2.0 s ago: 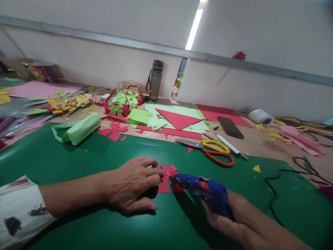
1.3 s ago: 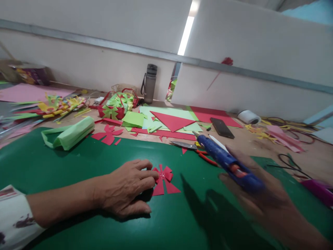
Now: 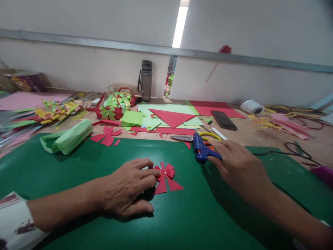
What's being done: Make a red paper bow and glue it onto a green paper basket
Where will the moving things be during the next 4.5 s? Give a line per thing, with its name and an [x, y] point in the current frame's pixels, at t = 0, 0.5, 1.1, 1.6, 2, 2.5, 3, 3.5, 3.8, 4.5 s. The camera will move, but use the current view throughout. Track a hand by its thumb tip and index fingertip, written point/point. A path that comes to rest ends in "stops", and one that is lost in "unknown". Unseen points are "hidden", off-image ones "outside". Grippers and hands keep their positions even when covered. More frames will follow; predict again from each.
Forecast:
right hand: [209, 154]/[205, 142] [169, 159]/[164, 162] [169, 163]/[162, 167] [166, 165]/[162, 169] [166, 166]/[163, 171] [166, 166]/[168, 177] [164, 168]/[163, 175] [166, 170]/[164, 175] [168, 173]/[163, 176] [175, 200]/[162, 194]

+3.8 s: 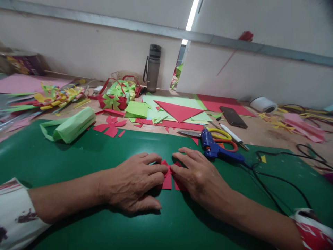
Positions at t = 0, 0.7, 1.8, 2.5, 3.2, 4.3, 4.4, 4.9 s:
left hand: [164, 214]/[158, 189] [164, 215]/[160, 189] [165, 217]/[164, 188] [158, 161]/[160, 156] [149, 133]/[141, 141] [150, 138]/[145, 144] [149, 140]/[144, 146] [158, 157]/[166, 155]
right hand: [177, 170]/[170, 172] [187, 200]/[172, 192] [183, 194]/[182, 185] [196, 153]/[195, 157] [202, 145]/[202, 157] [191, 152]/[189, 152] [190, 153]/[189, 152] [188, 159]/[182, 159]

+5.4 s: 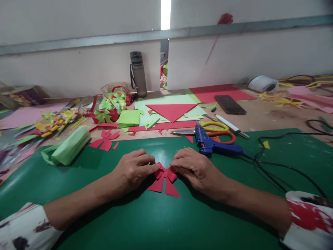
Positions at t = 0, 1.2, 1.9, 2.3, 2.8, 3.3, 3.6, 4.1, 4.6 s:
left hand: [154, 168]/[161, 169] [156, 170]/[160, 172] [156, 171]/[160, 173] [155, 170]/[159, 174] [155, 171]/[160, 173] [152, 168]/[157, 169] [156, 191]/[155, 182] [159, 215]/[159, 187] [161, 224]/[156, 189]
right hand: [175, 167]/[170, 171] [177, 168]/[164, 171] [176, 174]/[165, 173] [185, 169]/[168, 168] [178, 172]/[164, 171] [180, 170]/[165, 172] [179, 170]/[165, 172] [181, 171]/[162, 170] [186, 171]/[167, 170]

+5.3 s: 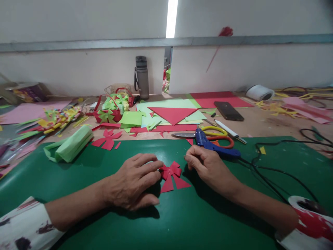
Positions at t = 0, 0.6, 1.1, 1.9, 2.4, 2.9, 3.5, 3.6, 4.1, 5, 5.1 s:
green paper basket: [73, 144] [73, 144] [73, 144] [73, 144] [72, 143] [81, 132] [82, 126] [83, 127] [91, 122] [166, 139] [167, 142]
left hand: [161, 204]/[162, 179] [151, 169]/[153, 169] [152, 168]/[154, 170] [119, 146]/[111, 154] [60, 160]/[56, 147] [74, 144]/[69, 132] [83, 136]/[78, 121] [79, 134]/[78, 122] [72, 118]/[79, 115] [168, 139]/[160, 125] [170, 145]/[152, 117]
right hand: [185, 155]/[191, 167] [186, 144]/[198, 157] [183, 146]/[193, 156] [185, 157]/[181, 148] unknown

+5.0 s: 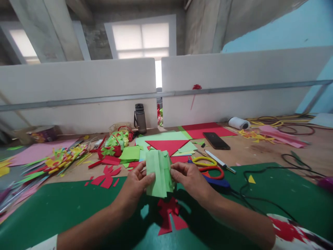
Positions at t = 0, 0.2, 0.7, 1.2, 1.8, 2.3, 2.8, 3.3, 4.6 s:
green paper basket: [159, 173] [159, 176] [159, 176] [155, 178] [156, 180] [158, 183] [157, 187] [152, 181] [152, 182]
left hand: [158, 173]/[153, 159] [159, 178]/[146, 153] [150, 180]/[145, 157] [146, 181]/[147, 177] [148, 181]/[146, 175] [150, 184]/[148, 179] [152, 182]/[143, 169] [150, 178]/[148, 172] [152, 193]/[154, 168]
right hand: [166, 169]/[164, 172] [165, 173]/[161, 168] [167, 175]/[159, 159] [159, 171]/[153, 158] [162, 178]/[156, 173] [164, 174]/[158, 177] [163, 175]/[157, 176] [151, 195]/[153, 172] [159, 178]/[149, 169]

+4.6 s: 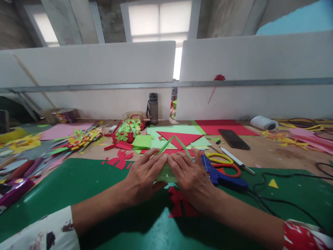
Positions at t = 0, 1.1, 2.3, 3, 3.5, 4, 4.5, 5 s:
green paper basket: [167, 170] [164, 162] [168, 167] [167, 164] [167, 167] [166, 169] [170, 172] [167, 170]
left hand: [167, 180]/[172, 157] [156, 170]/[157, 155] [158, 174]/[161, 157] [164, 168]/[162, 158] [159, 159]/[154, 149] [161, 162]/[160, 158] [164, 167]/[166, 163] [159, 164]/[161, 162]
right hand: [176, 168]/[165, 158] [178, 167]/[179, 167] [180, 174]/[174, 155] [181, 172]/[175, 153] [178, 171]/[173, 155] [177, 169]/[174, 147] [175, 174]/[175, 145] [182, 162]/[176, 145]

